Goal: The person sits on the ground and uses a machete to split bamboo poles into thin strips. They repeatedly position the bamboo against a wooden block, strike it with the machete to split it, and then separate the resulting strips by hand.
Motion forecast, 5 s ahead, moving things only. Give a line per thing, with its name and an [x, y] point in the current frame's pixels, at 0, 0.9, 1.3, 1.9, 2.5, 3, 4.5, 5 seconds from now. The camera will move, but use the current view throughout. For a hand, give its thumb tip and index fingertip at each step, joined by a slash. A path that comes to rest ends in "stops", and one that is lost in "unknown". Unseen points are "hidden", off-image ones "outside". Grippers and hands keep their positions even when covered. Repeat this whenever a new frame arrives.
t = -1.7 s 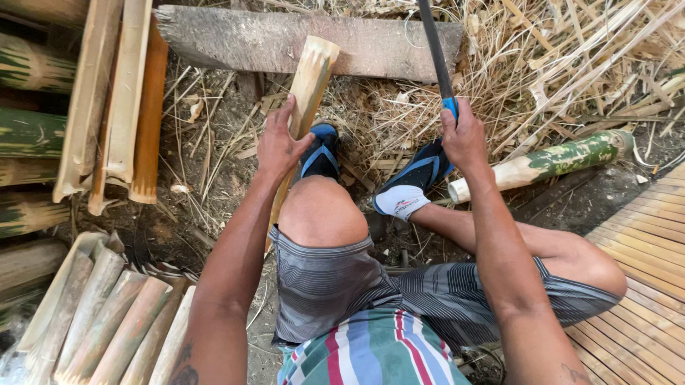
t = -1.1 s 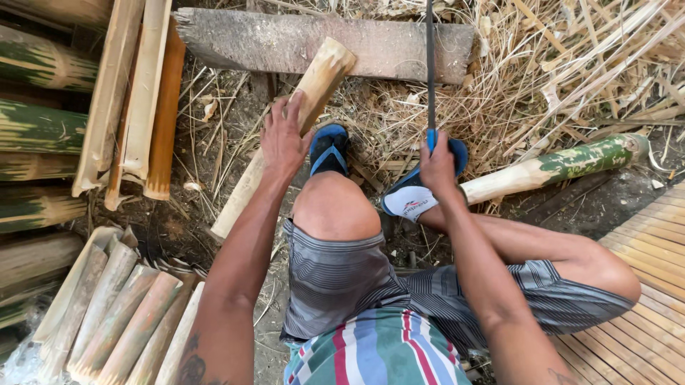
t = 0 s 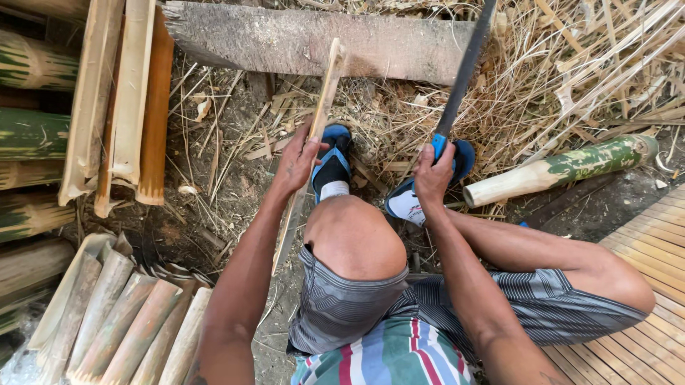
machete with blue handle: [458, 91] [362, 69] [375, 67] [374, 66] [370, 67] [377, 88] [360, 76] [364, 70]
split bamboo half: [308, 155] [312, 179] [315, 174] [316, 170] [315, 171] [258, 125] [187, 68] [185, 77]
left hand: [315, 140]/[310, 118] [323, 115]/[331, 104] [322, 113]/[329, 103] [325, 111]/[331, 103] [323, 112]/[333, 105] [290, 94]/[290, 104] [300, 58]/[284, 58] [301, 62]/[279, 60]
right hand: [427, 144]/[432, 145] [368, 113]/[380, 91] [374, 106]/[384, 89] [371, 105]/[382, 90] [368, 103]/[380, 91] [383, 129]/[390, 121] [376, 110]/[383, 104] [377, 105]/[382, 103]

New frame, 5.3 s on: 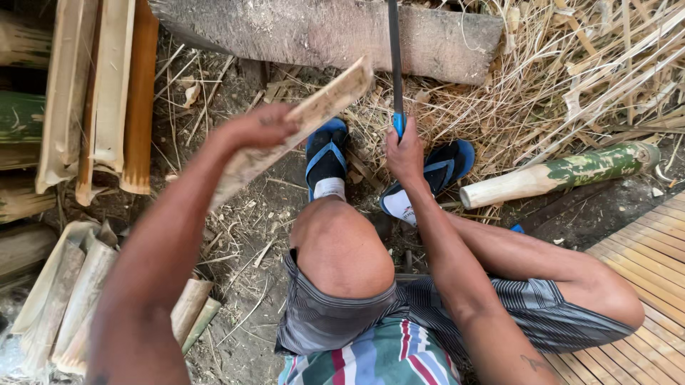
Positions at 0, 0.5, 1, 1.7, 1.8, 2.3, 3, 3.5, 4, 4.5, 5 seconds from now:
machete with blue handle: [396, 75] [397, 75] [395, 68] [391, 61] [390, 63] [391, 54] [383, 45] [383, 50] [398, 41] [394, 41] [391, 38]
split bamboo half: [276, 137] [333, 153] [339, 149] [335, 140] [334, 144] [328, 133] [323, 133] [298, 139] [222, 75] [210, 56] [219, 70]
left hand: [306, 129]/[312, 118] [345, 159]/[338, 119] [347, 157]/[345, 112] [337, 156]/[336, 106] [337, 152]/[336, 102] [330, 147]/[329, 97] [328, 144]/[328, 92] [323, 140]/[323, 85] [283, 62]/[309, 42] [275, 49]/[310, 37] [277, 57]/[310, 41]
right hand: [390, 125]/[394, 123] [390, 113]/[398, 104] [387, 106]/[397, 95] [390, 105]/[397, 102] [390, 104]/[398, 103] [393, 98]/[399, 99] [391, 91]/[402, 92] [391, 100]/[404, 100] [403, 73]/[411, 70] stops

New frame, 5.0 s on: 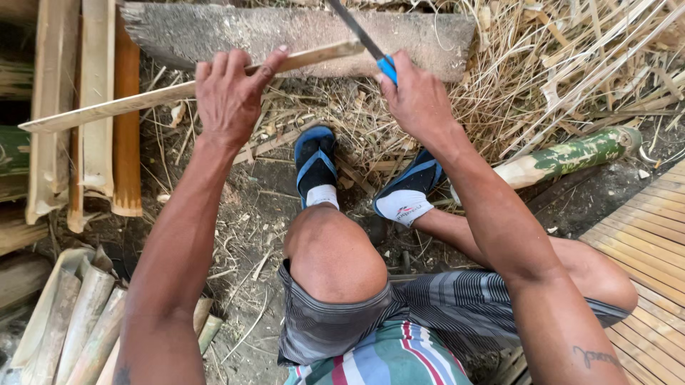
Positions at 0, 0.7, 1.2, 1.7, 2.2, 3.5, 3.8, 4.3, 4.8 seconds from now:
machete with blue handle: [367, 41] [374, 34] [385, 34] [371, 43] [367, 45] [365, 74] [353, 74] [355, 72] [437, 79]
split bamboo half: [193, 89] [208, 95] [228, 100] [247, 119] [260, 125] [316, 153] [315, 163] [316, 164] [288, 134]
left hand: [253, 69]/[284, 51] [257, 71]/[285, 50] [264, 77]/[285, 57] [277, 100]/[306, 68] [286, 109]/[293, 79] [320, 150]/[321, 125] [327, 149]/[321, 127] [325, 151]/[323, 130] [318, 136]/[281, 91]
right hand: [384, 75]/[393, 75] [387, 66]/[395, 65] [389, 64]/[395, 62] [380, 73]/[391, 71] [375, 79]/[388, 71] [368, 120]/[379, 104] [364, 117]/[373, 106] [364, 120]/[373, 111] [408, 125]/[415, 126]

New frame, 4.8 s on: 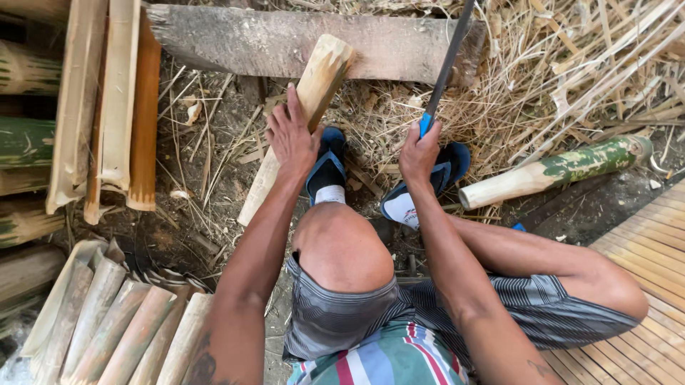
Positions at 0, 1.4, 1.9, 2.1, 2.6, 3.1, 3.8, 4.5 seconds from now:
machete with blue handle: [445, 75] [386, 67] [387, 67] [372, 66] [369, 61] [371, 56] [371, 54] [369, 60]
split bamboo half: [294, 128] [229, 30] [227, 32] [222, 29] [203, 33] [285, 173] [295, 175] [263, 175]
left hand: [324, 130]/[288, 85] [289, 60]/[273, 26] [290, 59]/[275, 32] [291, 64]/[281, 29] [291, 65]/[273, 17] [337, 114]/[302, 100] [345, 113]/[313, 101] [318, 99]/[286, 92]
right hand: [414, 121]/[421, 123] [387, 113]/[396, 99] [388, 112]/[396, 102] [383, 102]/[389, 101] [381, 102]/[387, 100] [369, 94]/[381, 84] [378, 91]/[385, 89] [375, 96]/[382, 88]

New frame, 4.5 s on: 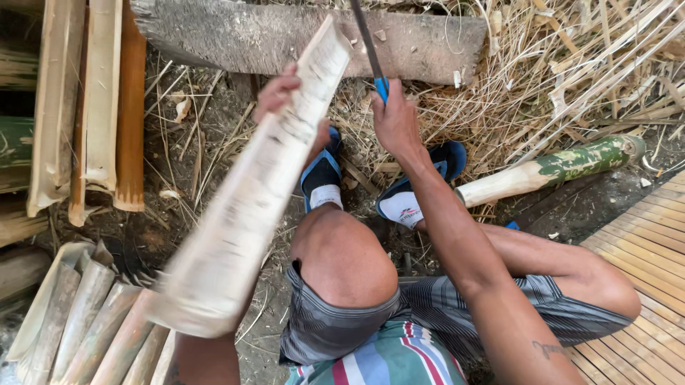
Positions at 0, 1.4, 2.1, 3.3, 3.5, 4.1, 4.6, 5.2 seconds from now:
machete with blue handle: [371, 53] [380, 65] [394, 50] [380, 50] [360, 56] [397, 56] [397, 58] [388, 54]
split bamboo half: [262, 176] [202, 44] [192, 33] [255, 105] [276, 113] [307, 138] [326, 155] [323, 154]
left hand: [320, 96]/[287, 89] [249, 45]/[210, 28] [234, 36]/[207, 20] [253, 90]/[262, 89] [264, 108]/[282, 104] [312, 152]/[309, 107] [329, 165]/[328, 117] [327, 163]/[321, 120]
right hand: [377, 93]/[385, 84] [392, 100]/[401, 93] [400, 85]/[407, 89] [382, 93]/[393, 87] [370, 100]/[381, 89] [387, 95]/[392, 94] [386, 93]/[396, 88] [387, 92]/[395, 94]

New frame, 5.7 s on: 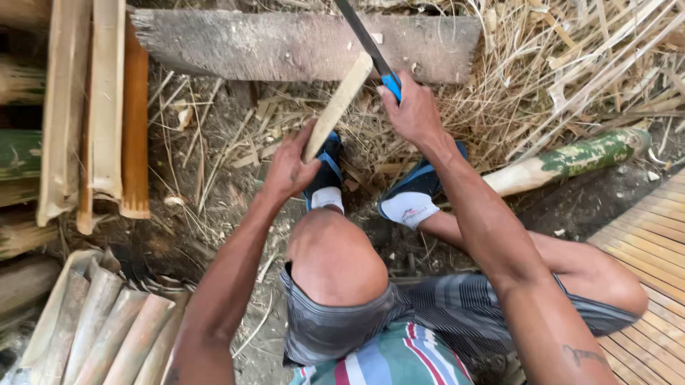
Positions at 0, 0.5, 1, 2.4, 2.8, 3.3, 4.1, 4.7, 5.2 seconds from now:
machete with blue handle: [371, 50] [384, 47] [377, 48] [373, 44] [369, 43] [378, 37] [364, 64] [365, 63] [347, 59]
split bamboo half: [310, 153] [254, 110] [203, 84] [196, 61] [193, 60] [197, 81] [293, 126] [310, 142] [315, 142]
left hand: [310, 165]/[309, 123] [292, 126]/[270, 70] [258, 81]/[267, 47] [235, 55]/[272, 42] [240, 55]/[275, 46] [243, 66]/[278, 50] [301, 133]/[270, 100] [317, 144]/[315, 123] [320, 144]/[320, 128]
right hand: [381, 85]/[392, 85] [386, 93]/[395, 93] [386, 82]/[394, 81] [386, 69]/[398, 71] [380, 69]/[391, 71] [383, 65]/[393, 70] [365, 107]/[372, 112] [371, 109]/[379, 99] [355, 95]/[366, 88]

